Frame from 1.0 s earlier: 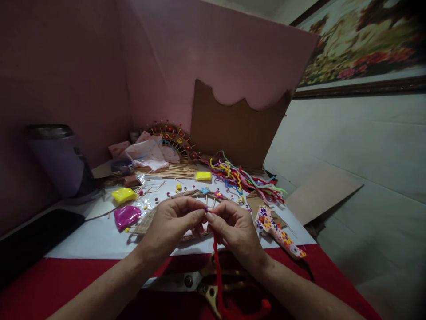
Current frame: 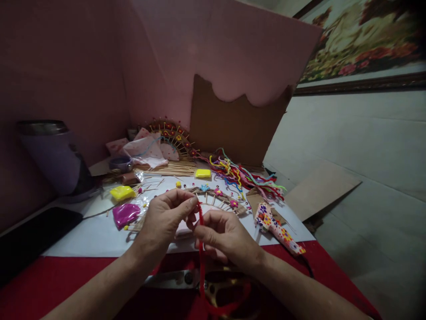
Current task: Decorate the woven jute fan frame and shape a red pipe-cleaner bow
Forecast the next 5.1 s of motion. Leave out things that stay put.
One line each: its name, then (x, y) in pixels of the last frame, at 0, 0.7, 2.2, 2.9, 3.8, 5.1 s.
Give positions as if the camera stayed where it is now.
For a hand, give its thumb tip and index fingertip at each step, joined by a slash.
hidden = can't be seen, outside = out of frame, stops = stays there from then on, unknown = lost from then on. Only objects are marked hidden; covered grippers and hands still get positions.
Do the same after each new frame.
red pipe cleaner: (202, 276) (235, 194) (265, 207) (263, 208) (264, 210) (268, 220)
left hand: (200, 199)/(196, 205) (211, 207)/(213, 232) (208, 201)/(207, 222) (209, 200)/(207, 217) (212, 213)/(210, 223) (225, 234)/(219, 237)
right hand: (193, 229)/(200, 236) (216, 201)/(216, 202) (214, 202)/(217, 212) (216, 200)/(220, 211) (217, 197)/(221, 207) (219, 195)/(222, 206)

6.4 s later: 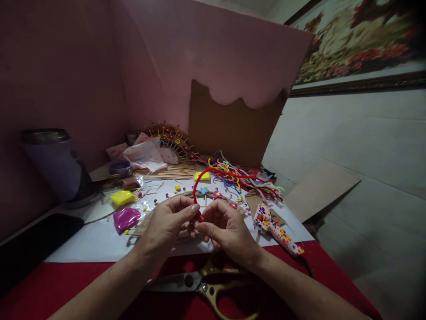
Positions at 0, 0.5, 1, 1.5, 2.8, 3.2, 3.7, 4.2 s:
red pipe cleaner: (216, 171) (206, 161) (216, 165) (217, 176) (215, 176) (214, 177) (214, 175) (215, 172)
right hand: (198, 225)/(206, 220) (203, 222)/(205, 221) (208, 224)/(202, 227) (198, 226)/(204, 225) (205, 224)/(198, 224) (204, 222)/(198, 224) stops

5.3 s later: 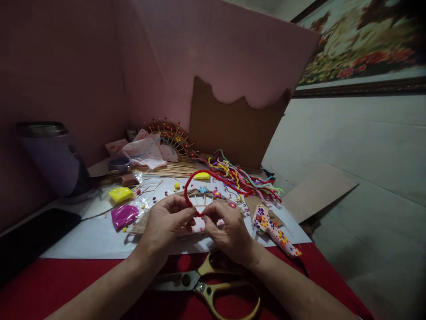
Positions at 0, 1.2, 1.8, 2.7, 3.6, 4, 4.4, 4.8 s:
red pipe cleaner: (209, 172) (189, 161) (202, 163) (234, 187) (254, 219) (260, 226) (248, 243) (243, 258)
left hand: (200, 208)/(189, 209) (206, 209)/(201, 219) (205, 209)/(199, 221) (209, 213)/(197, 227) (209, 218)/(198, 232) (215, 221)/(208, 233) (202, 216)/(205, 224) (203, 216)/(206, 219)
right hand: (208, 217)/(204, 219) (209, 214)/(204, 215) (209, 222)/(197, 220) (206, 225)/(201, 230) (203, 223)/(202, 212) (206, 212)/(209, 214) (206, 209)/(207, 213) (208, 215)/(210, 218)

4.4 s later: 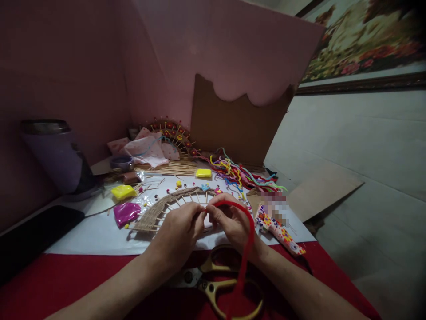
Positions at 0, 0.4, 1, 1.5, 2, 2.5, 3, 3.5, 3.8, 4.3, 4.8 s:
red pipe cleaner: (250, 240) (246, 255) (244, 262) (234, 272) (243, 259) (251, 257) (242, 271) (252, 256) (247, 252) (219, 285) (220, 281)
left hand: (204, 214)/(207, 221) (205, 213)/(208, 217) (210, 212)/(212, 216) (207, 214)/(209, 223) (212, 214)/(216, 215) (214, 215)/(209, 222) (212, 215)/(204, 221) (213, 210)/(208, 225) (210, 207)/(200, 223) (206, 205)/(200, 221) (204, 214)/(210, 216)
right hand: (208, 206)/(209, 210) (210, 212)/(212, 215) (215, 213)/(216, 217) (214, 223)/(208, 225) (217, 214)/(215, 215) (216, 212)/(217, 213) (217, 224)/(210, 221) (214, 216)/(215, 211) (221, 193)/(211, 202) (209, 216)/(206, 222) (212, 217)/(208, 220)

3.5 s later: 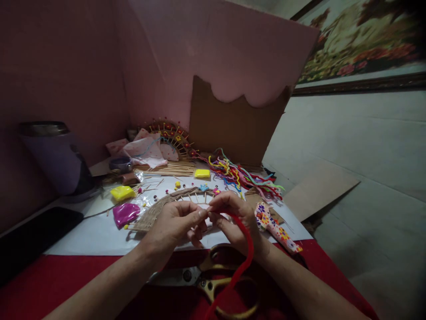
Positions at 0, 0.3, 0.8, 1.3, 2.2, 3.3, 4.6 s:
red pipe cleaner: (250, 253) (244, 250) (217, 283) (218, 278) (209, 278) (215, 257) (208, 268)
left hand: (212, 210)/(206, 225) (209, 206)/(199, 223) (205, 204)/(199, 220) (202, 214)/(209, 216) (204, 202)/(200, 214) (207, 216)/(204, 217) (206, 209)/(204, 219)
right hand: (213, 215)/(213, 210) (219, 192)/(209, 202) (208, 215)/(204, 222) (211, 216)/(206, 220) (208, 213)/(201, 215) (210, 218)/(205, 220) (211, 212)/(205, 214)

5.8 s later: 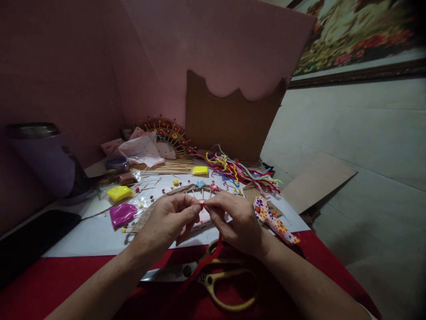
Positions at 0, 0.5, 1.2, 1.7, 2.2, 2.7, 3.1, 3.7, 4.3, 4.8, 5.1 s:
red pipe cleaner: (210, 256) (205, 259) (202, 260) (204, 257) (212, 256) (208, 257) (208, 258) (207, 255) (200, 254) (201, 252) (197, 251)
left hand: (205, 205)/(199, 217) (202, 201)/(197, 210) (198, 199)/(198, 207) (200, 198)/(198, 213) (202, 201)/(198, 217) (201, 200)/(200, 213) (208, 206)/(204, 215) (201, 198)/(200, 213) (199, 197)/(200, 207) (202, 199)/(200, 204) (199, 198)/(196, 203)
right hand: (211, 209)/(203, 209) (205, 212)/(198, 215) (205, 210)/(199, 208) (207, 210)/(199, 208) (209, 208)/(202, 210) (206, 210)/(200, 211) (209, 208)/(204, 212) (208, 207)/(205, 214) (206, 206)/(209, 218) (204, 209)/(207, 220) (210, 202)/(210, 216)

